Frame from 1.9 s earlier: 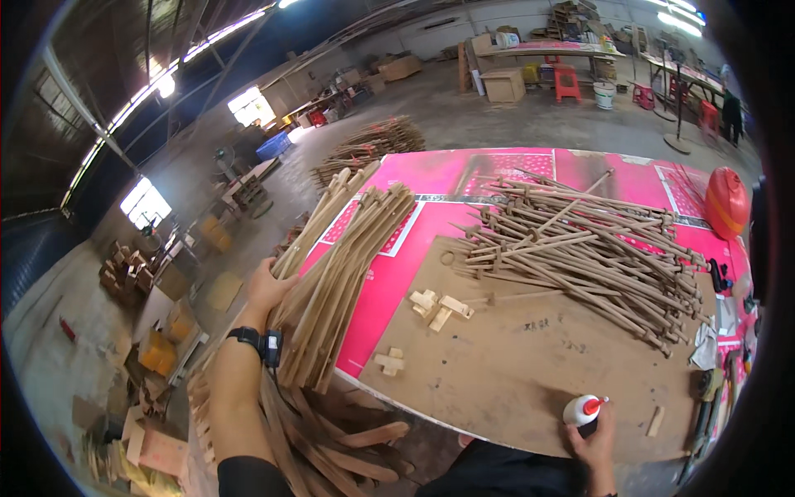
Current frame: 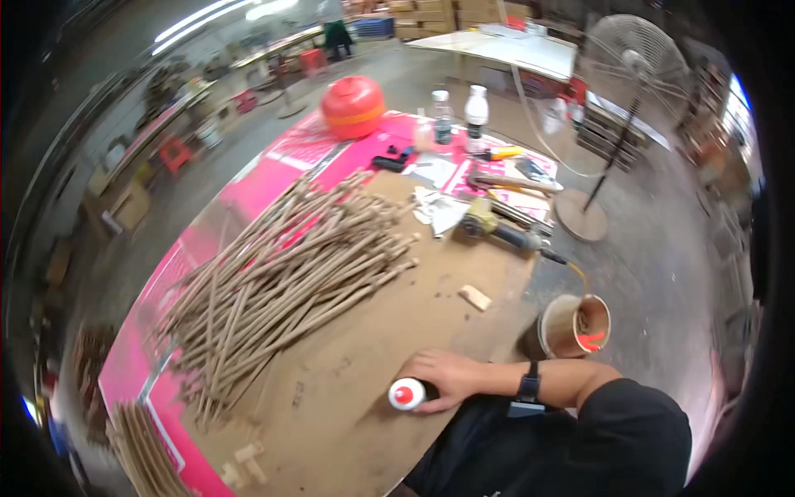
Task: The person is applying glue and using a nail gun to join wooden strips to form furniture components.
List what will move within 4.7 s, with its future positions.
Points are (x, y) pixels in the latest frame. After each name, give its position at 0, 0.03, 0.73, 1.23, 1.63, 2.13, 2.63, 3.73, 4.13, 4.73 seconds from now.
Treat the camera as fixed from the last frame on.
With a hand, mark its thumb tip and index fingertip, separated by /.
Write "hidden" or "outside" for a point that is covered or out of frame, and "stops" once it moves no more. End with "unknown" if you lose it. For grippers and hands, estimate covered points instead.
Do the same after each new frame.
white glue bottle with red nozzle: (406, 394) (407, 395) (410, 394) (341, 400) (319, 401) (320, 395) hidden (297, 374) (318, 409) (315, 413)
length of red plastic twine: hidden hidden hidden hidden hidden hidden (330, 146) (331, 155) (328, 76) (283, 485)
left hand: outside outside (390, 437)/(338, 408) (354, 391)/(319, 390) (332, 397)/(289, 402) (356, 410)/(300, 415) (358, 414)/(301, 414) (371, 404)/(309, 405) (388, 416)/(329, 416) outside
right hand: (415, 410)/(399, 383) (414, 410)/(399, 383) (405, 409)/(387, 380) (446, 367)/(422, 354) (473, 239)/(457, 218) (391, 171)/(381, 158) (343, 164)/(340, 149) (347, 158)/(345, 155) (350, 58)/(349, 56) outside/(333, 493)

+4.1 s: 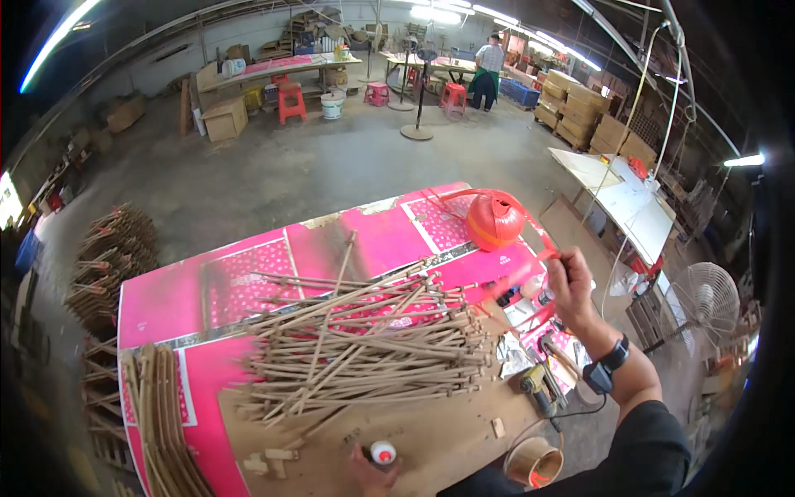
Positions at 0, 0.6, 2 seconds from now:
length of red plastic twine: (528, 265) outside outside
left hand: (400, 464)/(360, 447) outside outside
right hand: (550, 266)/(550, 263) outside outside

